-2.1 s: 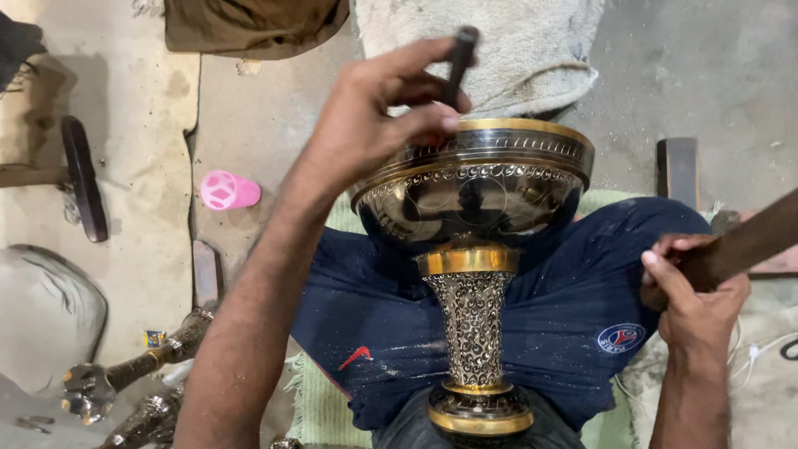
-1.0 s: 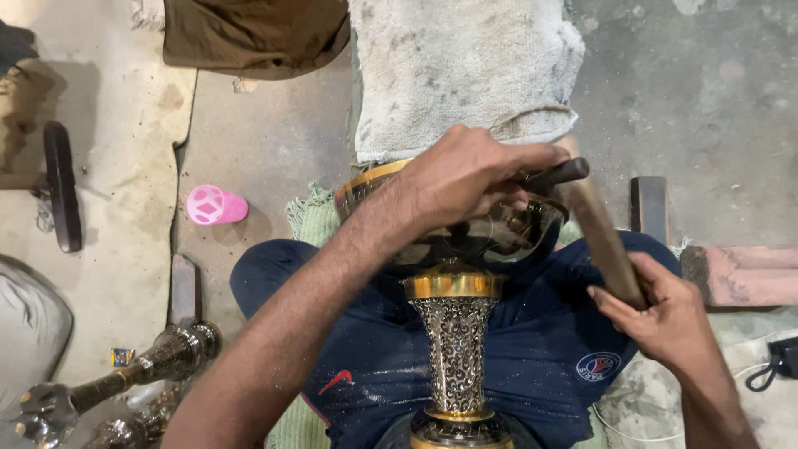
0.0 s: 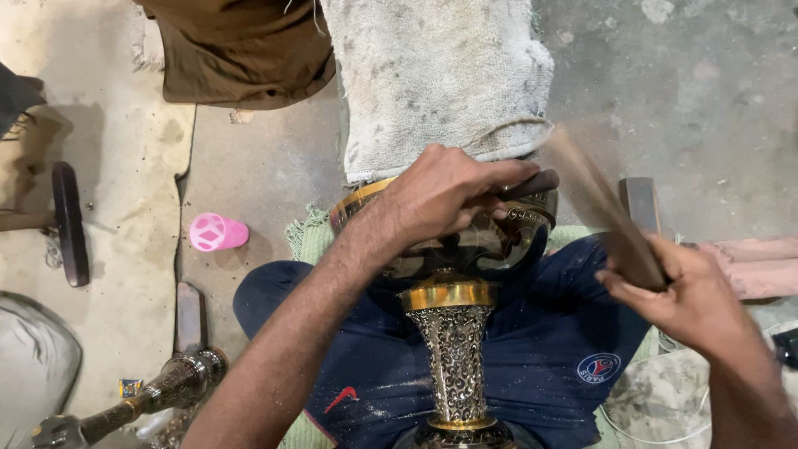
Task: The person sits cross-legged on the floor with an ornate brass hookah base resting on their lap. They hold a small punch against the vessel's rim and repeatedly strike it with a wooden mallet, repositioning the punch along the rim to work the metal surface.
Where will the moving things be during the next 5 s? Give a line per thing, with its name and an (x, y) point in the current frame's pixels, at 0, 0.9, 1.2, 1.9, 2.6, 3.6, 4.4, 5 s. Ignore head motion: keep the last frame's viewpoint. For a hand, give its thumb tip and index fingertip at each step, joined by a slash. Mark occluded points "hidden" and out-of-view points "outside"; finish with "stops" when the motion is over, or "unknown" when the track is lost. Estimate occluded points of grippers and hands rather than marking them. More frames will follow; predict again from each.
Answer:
small dark metal punch: (529, 186) (527, 190) (528, 182) (491, 157) (324, 224) (325, 233) (314, 190) (425, 173)
wooden stick mallet: (606, 212) (678, 192) (618, 192) (643, 184) (561, 372) (576, 372) (552, 357) (631, 288)
left hand: (509, 204)/(534, 166) (499, 206)/(528, 174) (505, 197)/(535, 166) (487, 188)/(516, 155) (337, 239)/(333, 210) (341, 246)/(339, 217) (326, 213)/(322, 177) (425, 201)/(427, 155)
right hand: (607, 291)/(615, 254) (616, 270)/(628, 261) (603, 272)/(615, 260) (614, 263)/(630, 251) (536, 444)/(536, 426) outside/(549, 431) (548, 446)/(533, 415) (587, 347)/(590, 334)

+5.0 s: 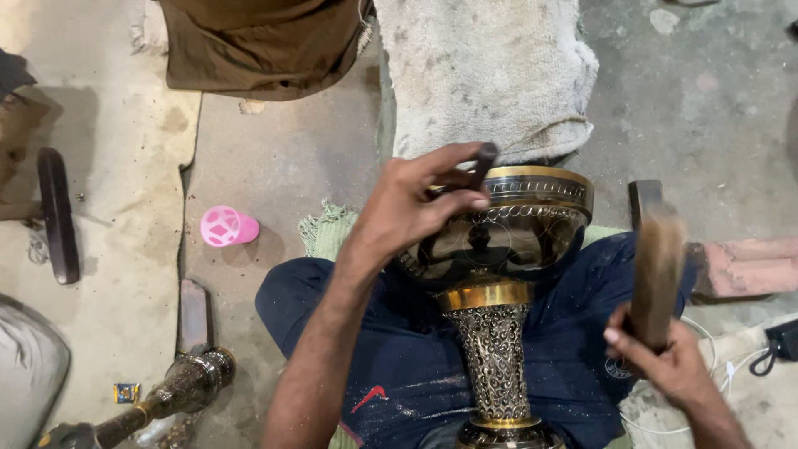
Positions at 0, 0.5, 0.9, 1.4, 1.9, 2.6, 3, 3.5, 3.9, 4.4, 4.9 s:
small dark metal punch: (481, 167) (525, 187) (517, 179) (513, 180) (513, 180) (514, 183) (516, 176) (492, 177) (484, 172) (482, 177) (480, 183)
wooden stick mallet: (653, 284) (643, 191) (604, 200) (602, 175) (644, 130) (643, 159) (647, 149) (596, 172) (646, 106) (593, 142) (583, 164)
left hand: (480, 195)/(485, 149) (507, 202)/(528, 167) (502, 202)/(517, 164) (500, 204)/(513, 163) (493, 201)/(515, 166) (496, 207)/(510, 167) (495, 200)/(515, 160) (478, 203)/(488, 157) (481, 200)/(480, 154) (477, 205)/(477, 158) (475, 204)/(479, 158)
right hand: (612, 342)/(613, 328) (645, 272)/(656, 226) (662, 260)/(640, 189) (654, 241)/(642, 170) (654, 222)/(670, 148) (675, 218)/(682, 147) (659, 215)/(676, 153) (635, 218)/(635, 184) (625, 170)/(625, 157) (665, 177)/(656, 157) (669, 196)/(661, 174)

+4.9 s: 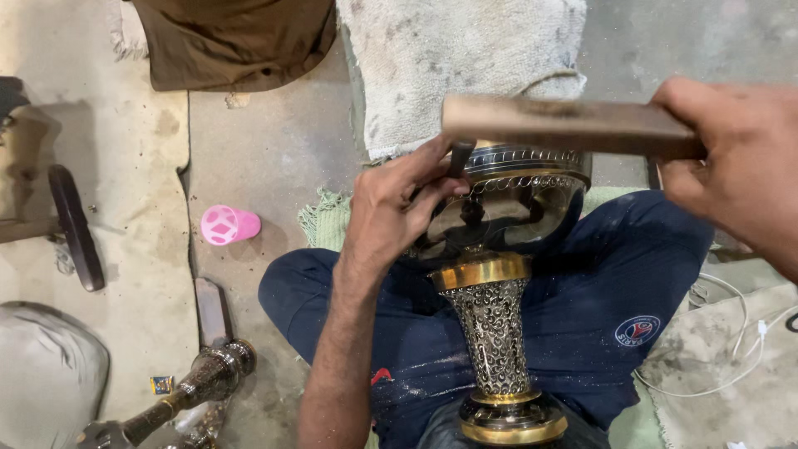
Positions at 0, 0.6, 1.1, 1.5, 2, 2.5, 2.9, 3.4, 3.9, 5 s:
small dark metal punch: (458, 160) (454, 144) (453, 155) (452, 160) (453, 159) (450, 162) (448, 164) (462, 154) (435, 164) (438, 167)
wooden stick mallet: (571, 126) (562, 104) (554, 130) (534, 123) (570, 68) (536, 122) (543, 128) (572, 89) (547, 147) (532, 110)
left hand: (455, 182)/(452, 134) (456, 173)/(452, 126) (450, 181)/(449, 131) (444, 182)/(448, 135) (439, 179)/(445, 139) (439, 184)/(448, 145) (444, 182)/(449, 145) (453, 184)/(459, 135) (433, 186)/(432, 146) (429, 192)/(430, 151)
right hand: (670, 153)/(659, 129) (658, 139)/(652, 108) (644, 155)/(650, 140) (642, 154)/(634, 126) (602, 157)/(604, 130) (626, 139)/(616, 126) (640, 144)/(627, 128) (637, 156)/(630, 130) (615, 193)/(571, 130) (594, 173)/(567, 95)

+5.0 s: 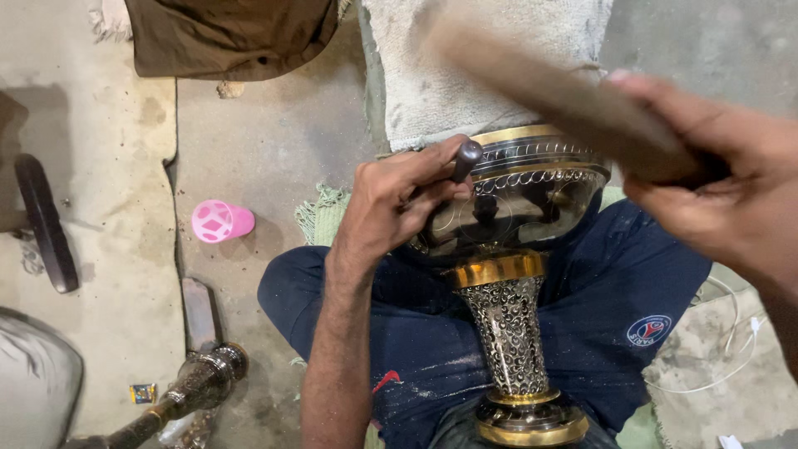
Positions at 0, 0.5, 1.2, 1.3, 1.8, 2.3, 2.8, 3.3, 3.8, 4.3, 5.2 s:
small dark metal punch: (465, 161) (459, 172) (472, 158) (474, 157) (440, 166) (442, 166) (441, 172) (436, 180) (451, 162) (450, 165) (512, 141)
wooden stick mallet: (576, 102) (532, 142) (558, 112) (595, 91) (548, 120) (515, 120) (511, 123) (509, 150) (553, 99) (534, 132) (649, 135)
left hand: (453, 187)/(459, 144) (456, 186)/(462, 154) (453, 179)/(468, 145) (455, 182)/(466, 148) (441, 189)/(438, 142) (438, 187)/(438, 164) (433, 191)/(436, 161) (437, 193)/(441, 167) (433, 185)/(450, 145) (436, 176)/(448, 152) (494, 170)/(509, 121)
right hand: (637, 169)/(618, 86) (642, 179)/(592, 116) (646, 163)/(626, 95) (627, 169)/(626, 85) (648, 156)/(595, 111) (614, 167)/(557, 121) (612, 170)/(558, 100) (622, 167)/(561, 115) (642, 154)/(606, 83) (642, 160)/(593, 95) (676, 208)/(669, 188)

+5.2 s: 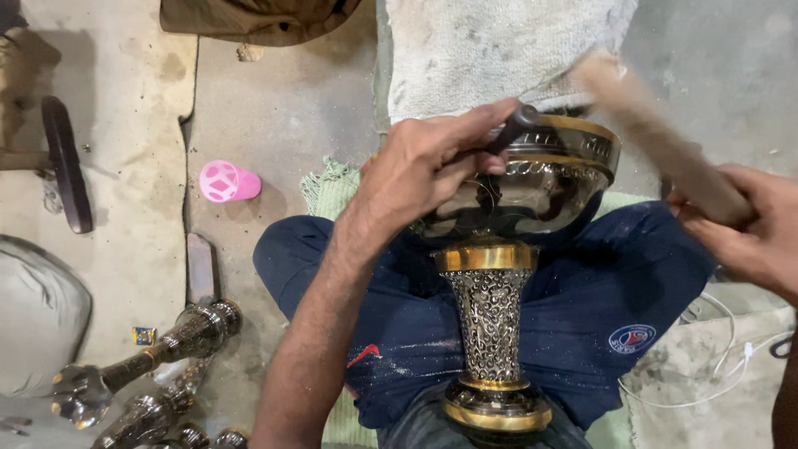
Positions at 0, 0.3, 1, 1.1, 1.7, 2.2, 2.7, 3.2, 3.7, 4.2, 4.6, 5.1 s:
small dark metal punch: (511, 130) (507, 130) (503, 134) (503, 133) (494, 146) (515, 135) (522, 125) (524, 129) (522, 132) (526, 127) (534, 122) (537, 127)
wooden stick mallet: (661, 140) (622, 109) (589, 110) (663, 124) (578, 123) (775, 99) (640, 115) (716, 124) (605, 121) (695, 112) (699, 119) (621, 119)
left hand: (491, 159)/(510, 109) (490, 160)/(508, 108) (472, 157)/(499, 113) (472, 153)/(502, 119) (485, 165)/(497, 128) (489, 160)/(517, 113) (502, 155)/(524, 101) (498, 152)/(522, 105) (492, 157)/(525, 106) (500, 154)/(534, 100) (516, 153)/(545, 97) (504, 150)/(537, 100)
right hand: (677, 219)/(673, 198) (659, 182)/(655, 154) (663, 173)/(671, 144) (670, 182)/(664, 151) (663, 153)/(663, 121) (675, 141)/(679, 128) (637, 204)/(662, 158) (645, 193)/(656, 182) (648, 200)/(638, 183) (662, 192)/(684, 163) (646, 187)/(682, 139) (647, 192)/(672, 173)

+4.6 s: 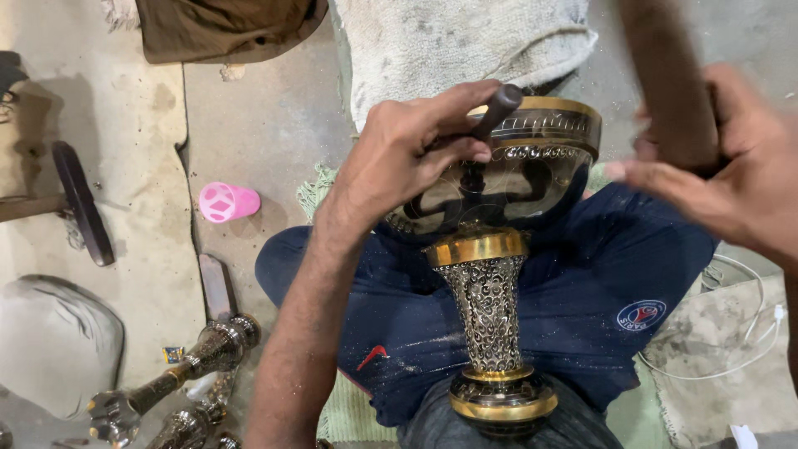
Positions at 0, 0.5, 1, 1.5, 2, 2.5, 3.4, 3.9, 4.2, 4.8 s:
small dark metal punch: (495, 112) (497, 117) (499, 121) (500, 125) (507, 116) (517, 112) (513, 120) (514, 120) (510, 126) (522, 114)
wooden stick mallet: (670, 85) (592, 94) (644, 89) (587, 113) (679, 82) (620, 102) (596, 98) (716, 91) (578, 99) (703, 91)
left hand: (483, 146)/(500, 86) (470, 143)/(491, 90) (472, 150)/(493, 100) (471, 150)/(497, 107) (479, 146)/(510, 90) (491, 144)/(515, 83) (497, 147)/(515, 90) (486, 150)/(515, 92) stops
right hand: (622, 164)/(656, 108) (628, 167)/(653, 144) (635, 174)/(651, 138) (627, 183)/(638, 149) (651, 146)/(681, 110) (638, 188)/(646, 103) (656, 169)/(667, 97) (637, 155)/(665, 86) (646, 160)/(651, 105) (647, 171)/(679, 91)

